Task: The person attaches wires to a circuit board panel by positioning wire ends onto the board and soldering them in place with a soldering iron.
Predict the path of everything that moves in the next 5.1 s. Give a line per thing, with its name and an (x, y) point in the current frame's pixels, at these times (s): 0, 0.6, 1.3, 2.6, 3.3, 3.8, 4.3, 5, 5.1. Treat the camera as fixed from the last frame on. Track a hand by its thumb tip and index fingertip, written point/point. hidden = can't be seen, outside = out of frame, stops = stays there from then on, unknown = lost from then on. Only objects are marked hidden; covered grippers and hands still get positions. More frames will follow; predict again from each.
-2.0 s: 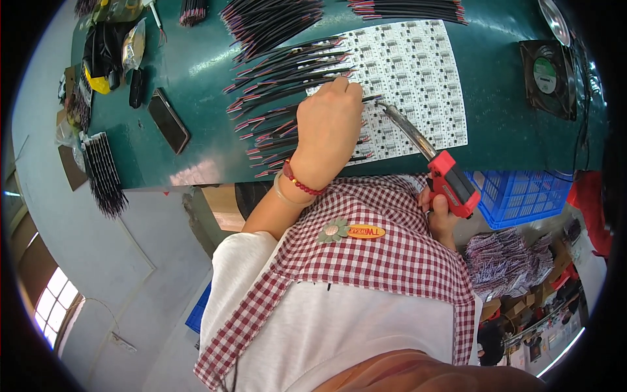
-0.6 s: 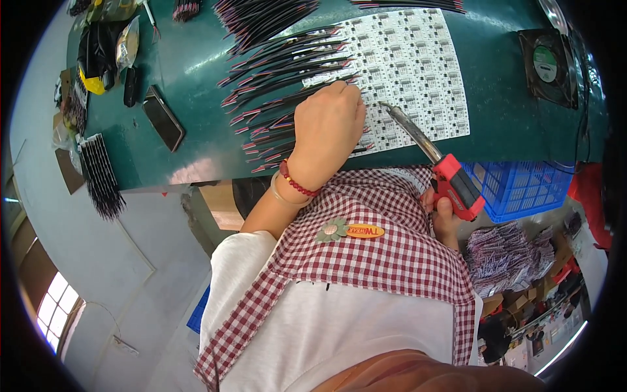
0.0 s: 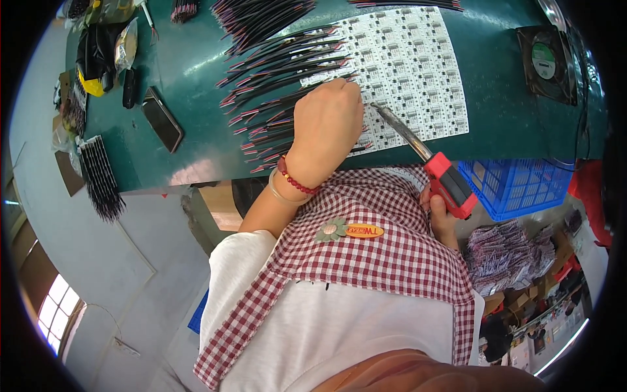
red soldering gun: (443, 174) (451, 176) (439, 177) (480, 174) (470, 169) (447, 170) (439, 174) (444, 181) (442, 181)
pair of black wires with red tips: hidden hidden hidden hidden (339, 94) (347, 104) (351, 103) (355, 107) (356, 109)
left hand: (356, 102)/(349, 106) (356, 100)/(352, 102) (360, 105)/(355, 105) outside (354, 97)/(351, 87) (355, 112)/(347, 104) (354, 107)/(347, 106) (356, 111)/(353, 111) (356, 112)/(354, 112)
right hand: (431, 195)/(425, 194) (437, 197)/(428, 193) (427, 197)/(422, 193) (468, 195)/(460, 163) (461, 194)/(450, 161) (439, 192)/(430, 182) (425, 195)/(422, 188) (428, 202)/(427, 193) (426, 200)/(426, 193)

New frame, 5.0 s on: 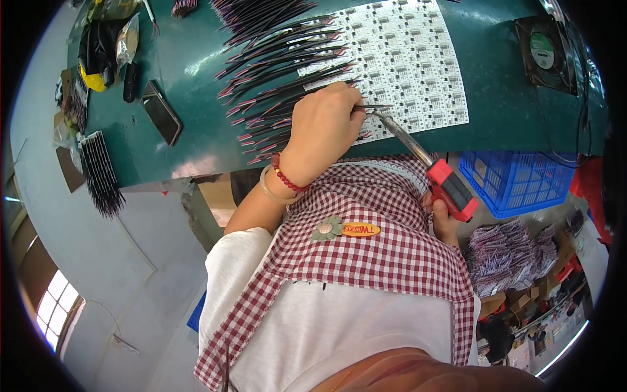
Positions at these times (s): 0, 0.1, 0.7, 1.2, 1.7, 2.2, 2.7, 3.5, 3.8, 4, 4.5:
red soldering gun: (445, 181) (443, 181) (448, 183) (457, 191) (447, 188) (444, 193) (453, 193) (445, 191) (456, 192) (453, 194) (446, 193)
left hand: (356, 111)/(353, 110) (357, 112)/(355, 112) (360, 114)/(356, 111) (364, 123)/(364, 120) (365, 122)/(363, 121) (369, 121)/(365, 121) stops
right hand: (428, 202)/(427, 192) (426, 201)/(426, 193) (430, 204)/(428, 195) (444, 212)/(436, 203) (432, 209)/(433, 199) (430, 210)/(434, 199) (436, 212)/(435, 203) (430, 209)/(433, 201) (438, 212)/(436, 205) (436, 213)/(435, 204) (432, 211)/(433, 204)

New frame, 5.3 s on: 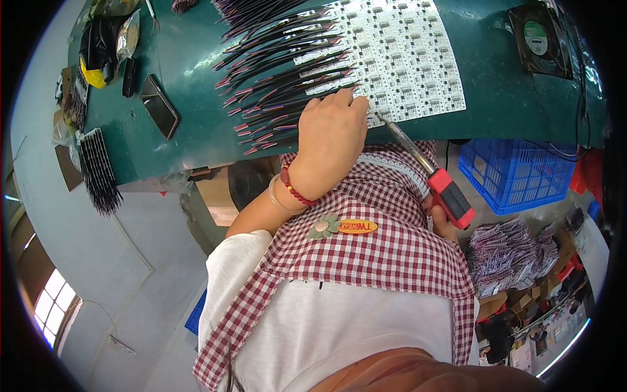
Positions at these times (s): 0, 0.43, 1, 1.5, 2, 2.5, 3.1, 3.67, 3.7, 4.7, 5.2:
red soldering gun: (445, 188) (461, 186) (511, 181) (524, 170) (515, 112) (503, 133) (459, 94) (455, 86) (455, 86) (435, 83) (440, 86)
white circuit board panel: (385, 59) (385, 59) (385, 59) (385, 59) (365, 60) (359, 76) (364, 77) stops
bunch of black wires with red tips: hidden hidden hidden outside (355, 27) (305, 26) (315, 23) (317, 23) stops
left hand: (360, 115)/(357, 116) (359, 118)/(356, 115) outside outside (350, 37)/(342, 25) (308, 34)/(306, 20) (324, 31)/(311, 28) (330, 32)/(316, 33) (330, 32)/(316, 34) (329, 29)/(314, 31) (330, 26)/(317, 30)
right hand: (427, 206)/(427, 198) (443, 207)/(438, 189) (497, 196)/(489, 169) (509, 183)/(502, 154) (501, 129)/(491, 102) (491, 149)/(479, 121) (441, 118)/(435, 97) (437, 108)/(431, 93) (436, 108)/(430, 94) (423, 108)/(423, 107) (425, 112)/(425, 101)

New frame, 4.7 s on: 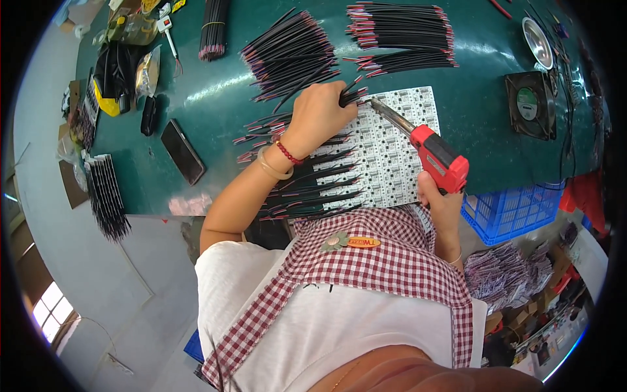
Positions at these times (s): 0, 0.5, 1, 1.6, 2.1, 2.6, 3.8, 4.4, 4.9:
red soldering gun: (433, 152) (437, 154) (438, 158) (433, 163) (450, 171) (462, 180) (434, 175) (438, 177) (444, 183)
bunch of black wires with red tips: (346, 98) (344, 95) (347, 94) (348, 95) (349, 97) (338, 101) (355, 113) stops
left hand: (352, 104)/(338, 103) (353, 101)/(340, 102) (353, 101)/(343, 100) (354, 103)/(348, 99) (356, 106)/(348, 99) (348, 108)/(346, 99) (364, 123)/(347, 118) stops
right hand: (423, 173)/(422, 171) (424, 176)/(424, 166) (425, 179)/(424, 175) (416, 185)/(422, 179) (432, 189)/(433, 174) (444, 197)/(441, 181) (417, 195)/(420, 192) (422, 198)/(423, 189) (421, 201)/(422, 193)

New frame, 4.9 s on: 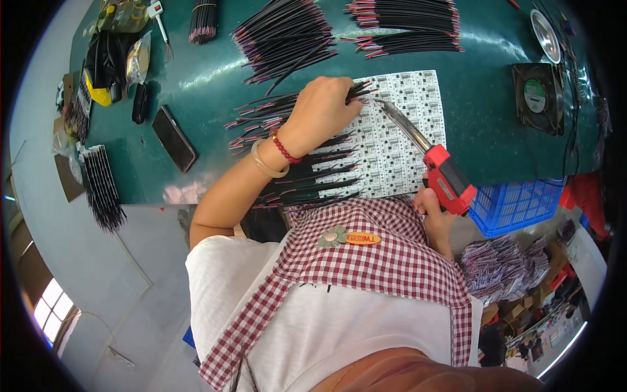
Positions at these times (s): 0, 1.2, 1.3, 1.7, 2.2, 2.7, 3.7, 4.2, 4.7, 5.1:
red soldering gun: (444, 171) (432, 172) (437, 173) (452, 177) (452, 177) (445, 175) (447, 180) (436, 180) (440, 183) (434, 184)
bunch of black wires with red tips: (352, 93) (353, 92) (353, 92) (350, 89) (339, 115) (346, 113) (349, 110) stops
left hand: (358, 102)/(343, 97) (361, 101)/(350, 93) (361, 101)/(350, 94) (355, 101)/(344, 94) (349, 121)/(340, 113) (357, 121)/(342, 119) (353, 116)/(345, 116) (355, 115)/(346, 114) (357, 114)/(345, 112) (357, 115)/(348, 109)
right hand: (420, 189)/(421, 180) (412, 191)/(416, 186) (414, 193)/(418, 188) (434, 194)/(433, 175) (437, 196)/(434, 177) (428, 194)/(426, 177) (426, 199)/(426, 195) (417, 200)/(419, 193) (421, 202)/(421, 198) (415, 204)/(416, 199)

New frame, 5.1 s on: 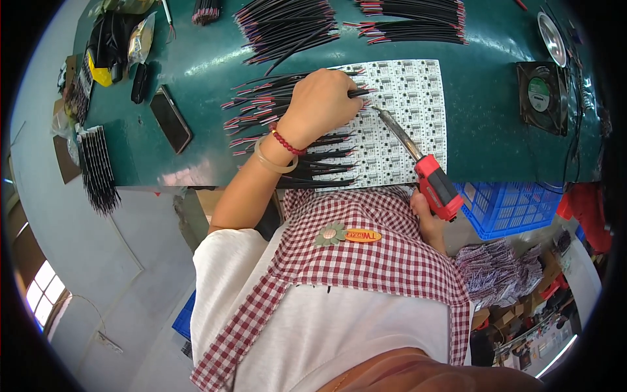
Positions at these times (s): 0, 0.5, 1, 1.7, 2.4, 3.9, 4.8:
red soldering gun: (433, 178) (452, 183) (433, 173) (447, 180) (456, 181) (437, 184) (437, 188)
bunch of black wires with red tips: (353, 93) (352, 93) (351, 93) (293, 101) (330, 126) (354, 108) (355, 110)
left hand: (357, 102)/(348, 96) (356, 101)/(344, 98) (356, 99)/(350, 91) (299, 109)/(287, 100) (337, 126)/(336, 114) (360, 119)/(348, 116) (362, 119)/(348, 116)
right hand: (412, 197)/(413, 193) (429, 197)/(431, 177) (413, 192)/(414, 188) (424, 197)/(423, 197) (440, 198)/(436, 176) (417, 202)/(418, 197) (416, 206)/(418, 198)

